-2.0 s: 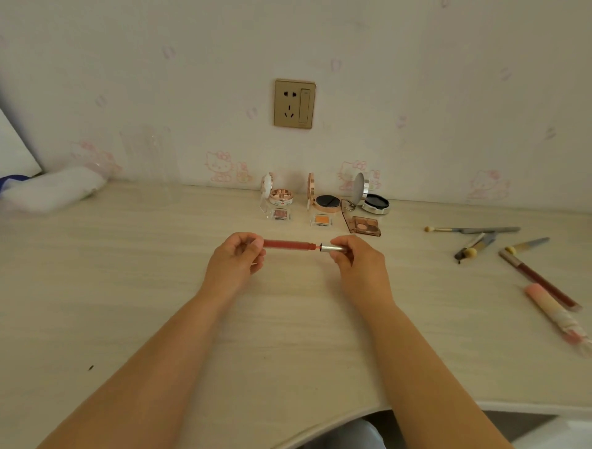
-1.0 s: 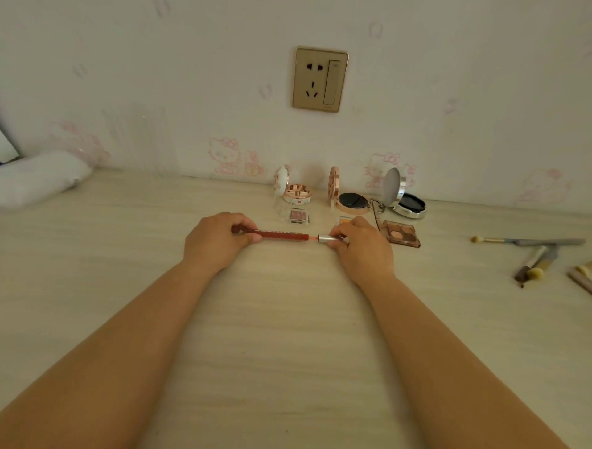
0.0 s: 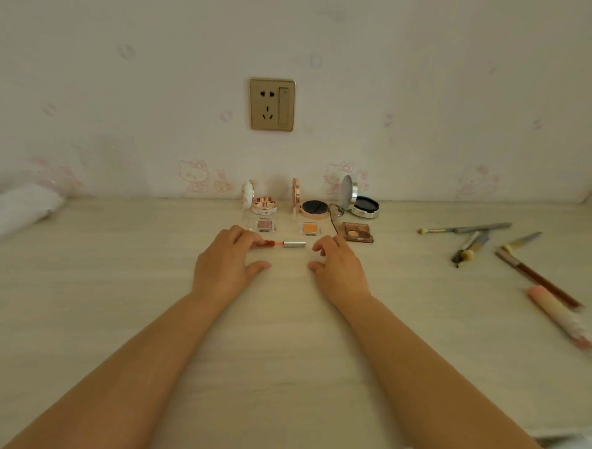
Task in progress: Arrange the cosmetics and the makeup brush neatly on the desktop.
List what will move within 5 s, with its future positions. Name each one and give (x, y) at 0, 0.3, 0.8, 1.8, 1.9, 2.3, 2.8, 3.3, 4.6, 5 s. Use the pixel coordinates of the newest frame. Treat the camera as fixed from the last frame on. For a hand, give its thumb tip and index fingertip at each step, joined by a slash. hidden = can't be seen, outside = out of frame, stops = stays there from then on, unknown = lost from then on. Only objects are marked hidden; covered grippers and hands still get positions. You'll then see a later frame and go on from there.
dark red COLORKEY lip gloss: (538, 279) (538, 279) (538, 279) (421, 220) (390, 223) (285, 267) (284, 280) (276, 280) (257, 260) (258, 257)
left hand: (269, 261)/(260, 240) (398, 291)/(395, 277) (513, 273)/(511, 269) (431, 233)/(430, 227) (399, 238)/(405, 231) (277, 274)/(277, 263) (282, 284)/(275, 274) (268, 289)/(264, 281) (238, 263)/(238, 256) (230, 263)/(232, 253)
right hand: (312, 258)/(314, 244) (412, 284)/(397, 281) outside/(590, 287) (449, 237)/(432, 241) (434, 230)/(413, 235) (306, 252)/(303, 269) (310, 260)/(304, 273) (306, 276)/(302, 276) (298, 258)/(297, 248) (298, 253)/(299, 247)

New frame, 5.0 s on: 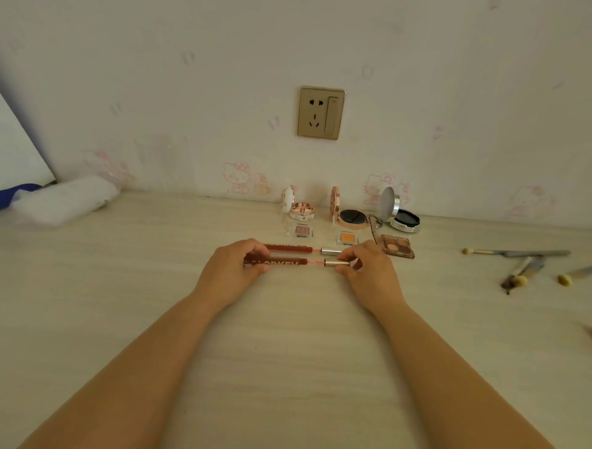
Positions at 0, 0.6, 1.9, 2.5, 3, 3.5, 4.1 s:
pink and cream lip gloss tube: outside outside outside outside outside (428, 294) (303, 290)
left hand: (269, 266)/(271, 256) (275, 257)/(276, 248) (295, 268)/(289, 255) (568, 334)/(575, 320) outside (422, 303)/(421, 284) (298, 291)/(296, 276)
right hand: (337, 262)/(337, 256) (339, 259)/(337, 252) (350, 261)/(350, 254) outside outside (440, 300)/(435, 286) (312, 291)/(311, 277)

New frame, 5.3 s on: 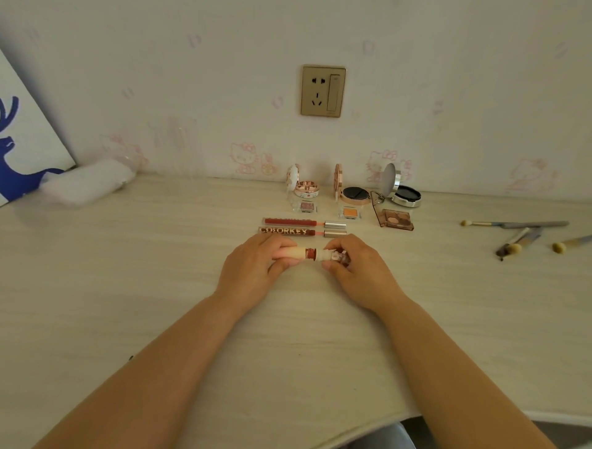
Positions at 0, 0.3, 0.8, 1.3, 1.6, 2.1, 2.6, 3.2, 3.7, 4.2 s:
pink and cream lip gloss tube: (309, 254) (307, 240) (304, 246) (302, 245) (301, 246) (296, 248) stops
left hand: (293, 257)/(293, 246) (293, 246)/(292, 232) (289, 247)/(286, 235) (288, 245)/(284, 232) (292, 257)/(288, 231) (363, 271)/(362, 247) outside outside outside outside
right hand: (322, 258)/(322, 246) (324, 243)/(322, 226) (321, 249)/(319, 233) (321, 248)/(322, 232) (324, 248)/(332, 227) (386, 254)/(385, 246) outside outside outside outside

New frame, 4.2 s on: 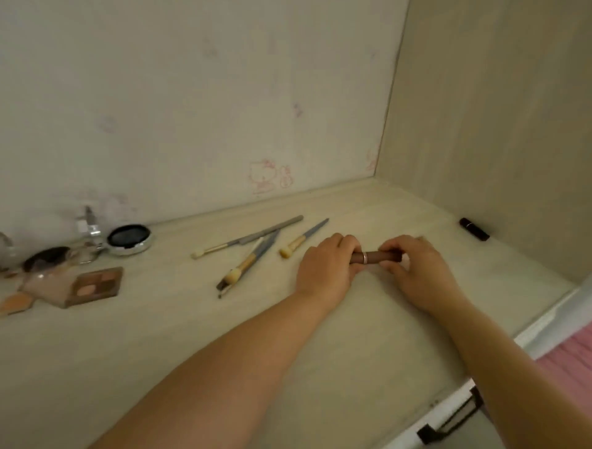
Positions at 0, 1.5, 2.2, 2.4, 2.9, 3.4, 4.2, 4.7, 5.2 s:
brown and rose-gold lipstick: (362, 257) outside (4, 344) (99, 264) (179, 206) (185, 210) stops
brown lipstick cap: (383, 256) outside (127, 295) (168, 240) (215, 202) (209, 209) stops
left hand: (365, 259)/(357, 248) outside (41, 350)/(52, 341) (123, 275)/(125, 268) (191, 212)/(186, 212) (194, 217)/(189, 218) (194, 197)/(178, 188) (378, 247)/(385, 248) (445, 249)/(447, 244)
right hand: (382, 261)/(378, 248) (22, 340)/(6, 389) (137, 291)/(113, 301) (168, 244)/(157, 246) (214, 206)/(221, 210) (206, 212)/(217, 210) (231, 198)/(232, 200) (432, 245)/(420, 247) (487, 256)/(491, 247)

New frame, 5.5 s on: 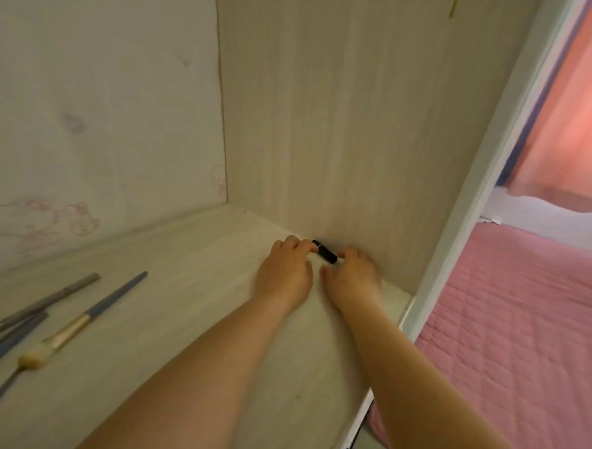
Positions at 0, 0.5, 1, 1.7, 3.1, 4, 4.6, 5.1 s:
black lipstick: (318, 246) (315, 250) (270, 298) hidden outside outside outside outside
black lipstick cap: (329, 256) (329, 255) (278, 300) hidden outside outside outside outside
left hand: (306, 256)/(315, 243) (316, 249)/(315, 239) (270, 296)/(265, 284) unknown
right hand: (327, 262)/(341, 251) (332, 253)/(334, 252) (282, 285)/(283, 297) unknown

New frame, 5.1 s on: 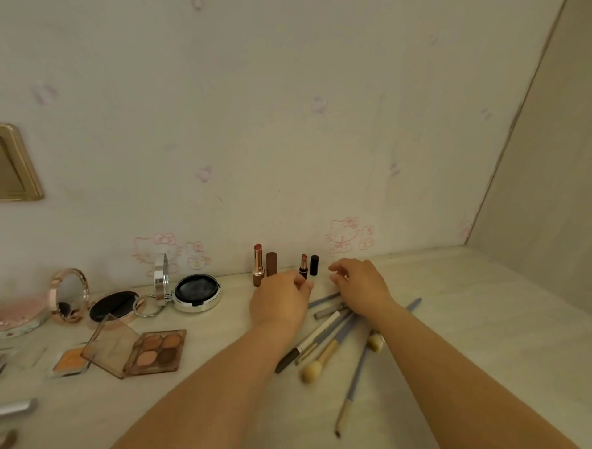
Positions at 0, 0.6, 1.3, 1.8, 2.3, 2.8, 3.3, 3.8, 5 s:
grey eyebrow pencil: (334, 310) (336, 308) (337, 300) (268, 356) outside outside outside (77, 432) (90, 426)
grey eyebrow pencil cap: hidden hidden hidden hidden outside outside (206, 401) (222, 361) (219, 368)
left hand: (310, 276)/(305, 278) (298, 308)/(297, 307) (324, 292)/(323, 290) (239, 351)/(242, 342) outside outside outside (125, 390)/(147, 368) (129, 389)/(149, 358)
right hand: (333, 270)/(330, 264) (330, 296)/(325, 294) (338, 298)/(334, 290) (316, 326)/(321, 312) outside outside (200, 410)/(199, 389) (220, 360)/(221, 354) (221, 361)/(218, 348)

